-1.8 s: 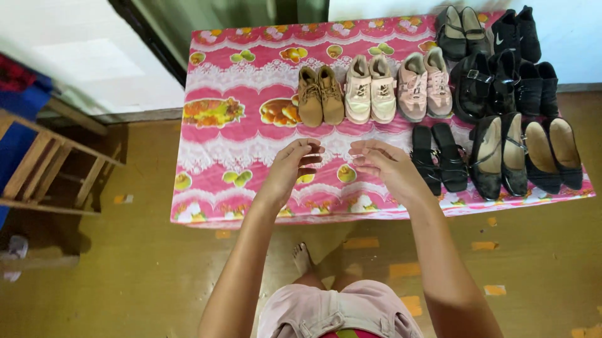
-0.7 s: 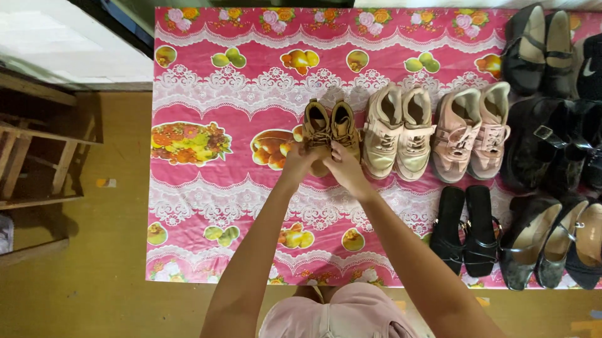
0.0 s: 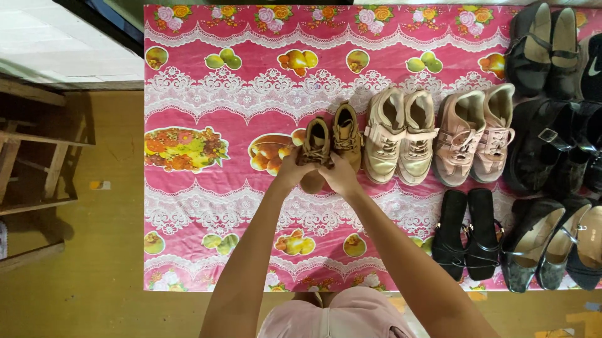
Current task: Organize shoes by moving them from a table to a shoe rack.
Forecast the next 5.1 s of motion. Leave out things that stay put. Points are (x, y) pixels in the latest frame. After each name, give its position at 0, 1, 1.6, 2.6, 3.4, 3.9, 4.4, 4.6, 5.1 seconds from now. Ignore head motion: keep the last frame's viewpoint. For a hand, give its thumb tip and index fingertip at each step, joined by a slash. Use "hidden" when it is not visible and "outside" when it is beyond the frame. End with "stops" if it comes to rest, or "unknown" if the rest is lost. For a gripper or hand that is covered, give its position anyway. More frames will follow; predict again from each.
tan lace-up boot: (314, 155) (355, 197) (409, 303) outside outside outside hidden hidden hidden
left hand: (317, 165)/(308, 148) (349, 203)/(324, 163) (369, 274)/(371, 226) outside outside outside outside outside outside
right hand: (315, 166)/(323, 154) (362, 219)/(379, 177) (409, 324)/(436, 274) outside outside outside outside outside outside

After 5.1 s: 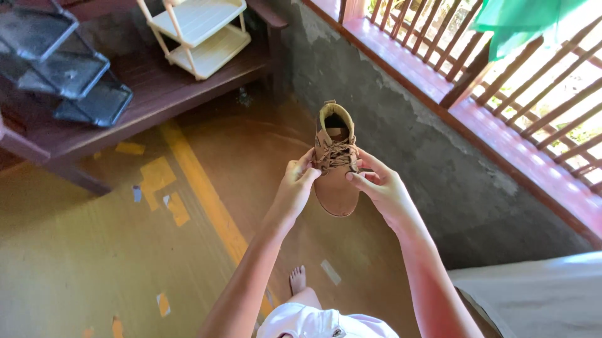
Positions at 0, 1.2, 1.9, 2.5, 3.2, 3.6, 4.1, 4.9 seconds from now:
tan lace-up boot: (336, 160) (333, 22) outside outside outside (210, 5) (192, 11) (188, 14)
left hand: (318, 170)/(326, 147) (322, 30)/(322, 22) outside outside outside (206, 6)/(205, 8) (190, 11)/(180, 11) (196, 21)/(188, 22)
right hand: (348, 177)/(353, 148) (344, 26)/(340, 14) outside outside outside outside/(212, 1) (194, 4)/(192, 5) (198, 15)/(200, 17)

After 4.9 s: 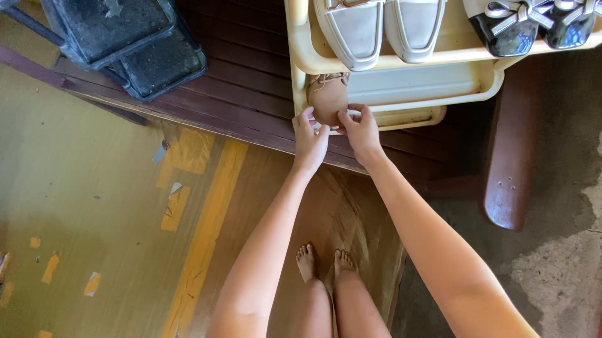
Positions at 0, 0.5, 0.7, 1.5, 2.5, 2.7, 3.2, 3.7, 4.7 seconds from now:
tan lace-up boot: (328, 90) (325, 89) (307, 90) (307, 90) (307, 90) (307, 90) hidden hidden hidden
left hand: (325, 125)/(312, 107) (327, 113)/(310, 97) (317, 116)/(309, 105) outside/(206, 314) unknown
right hand: (340, 112)/(346, 107) (339, 109)/(343, 95) (345, 117)/(343, 112) outside unknown

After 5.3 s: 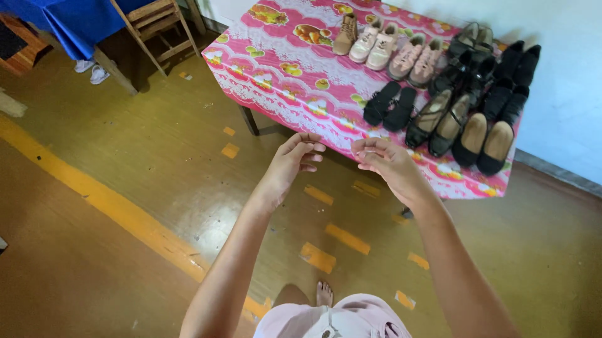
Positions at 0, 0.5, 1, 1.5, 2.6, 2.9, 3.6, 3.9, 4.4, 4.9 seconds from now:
tan lace-up boot: (345, 35) (345, 35) (345, 35) (345, 35) (345, 35) (303, 56) (302, 66) (300, 61) (301, 39) (316, 31)
left hand: (309, 144)/(319, 139) (247, 72)/(257, 71) (215, 27)/(226, 29) outside/(240, 2) (275, 10)/(280, 16) (284, 35)/(287, 37) (286, 46)/(293, 39) (283, 38)/(289, 31) (273, 11)/outside (271, 3)/outside
right hand: (364, 154)/(355, 149) (290, 83)/(286, 79) (254, 46)/(252, 46) (258, 10)/(257, 10) (287, 12)/(289, 14) (292, 34)/(299, 36) (294, 45)/(306, 47) (290, 40)/(304, 43) (285, 17)/(298, 10) outside

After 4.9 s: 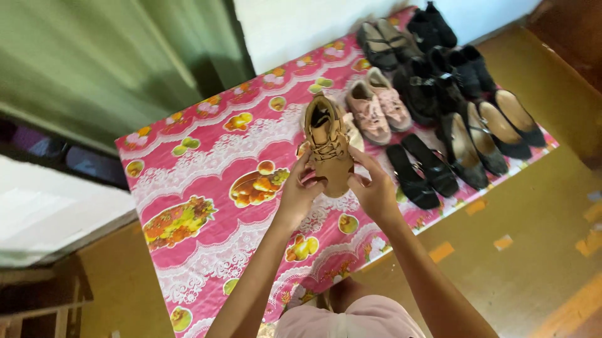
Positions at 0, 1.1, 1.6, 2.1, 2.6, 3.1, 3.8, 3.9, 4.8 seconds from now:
tan lace-up boot: (328, 146) outside outside outside outside hidden hidden hidden hidden
left hand: (324, 185)/(310, 152) outside outside outside outside outside unknown
right hand: (351, 177)/(350, 147) outside outside outside unknown

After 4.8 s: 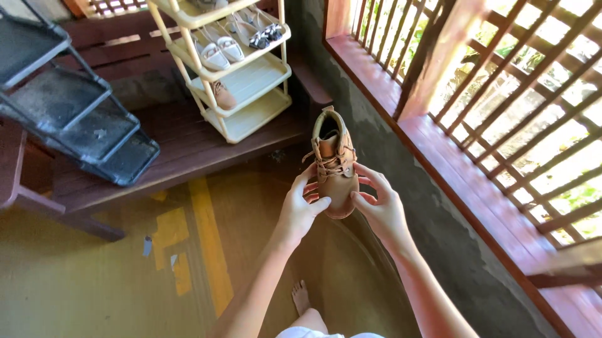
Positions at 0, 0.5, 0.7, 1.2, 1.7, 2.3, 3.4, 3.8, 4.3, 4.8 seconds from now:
tan lace-up boot: (334, 163) (316, 90) (314, 75) (306, 57) (277, 50) (264, 60) (249, 78) (249, 81) stops
left hand: (328, 201)/(319, 164) (312, 121)/(305, 95) (313, 105)/(303, 81) (310, 83)/(295, 66) (281, 70)/(270, 59) (269, 76)/(260, 69) (251, 84)/(242, 84) (256, 93)/(249, 94) (253, 91)/(244, 92) (251, 91)/(243, 92)
right hand: (351, 195)/(353, 164) (329, 109)/(329, 87) (328, 92)/(327, 71) (322, 68)/(317, 51) (290, 55)/(285, 43) (276, 63)/(271, 56) (256, 76)/(254, 73) (258, 84)/(260, 86) (252, 85)/(253, 84) (252, 87)/(251, 84)

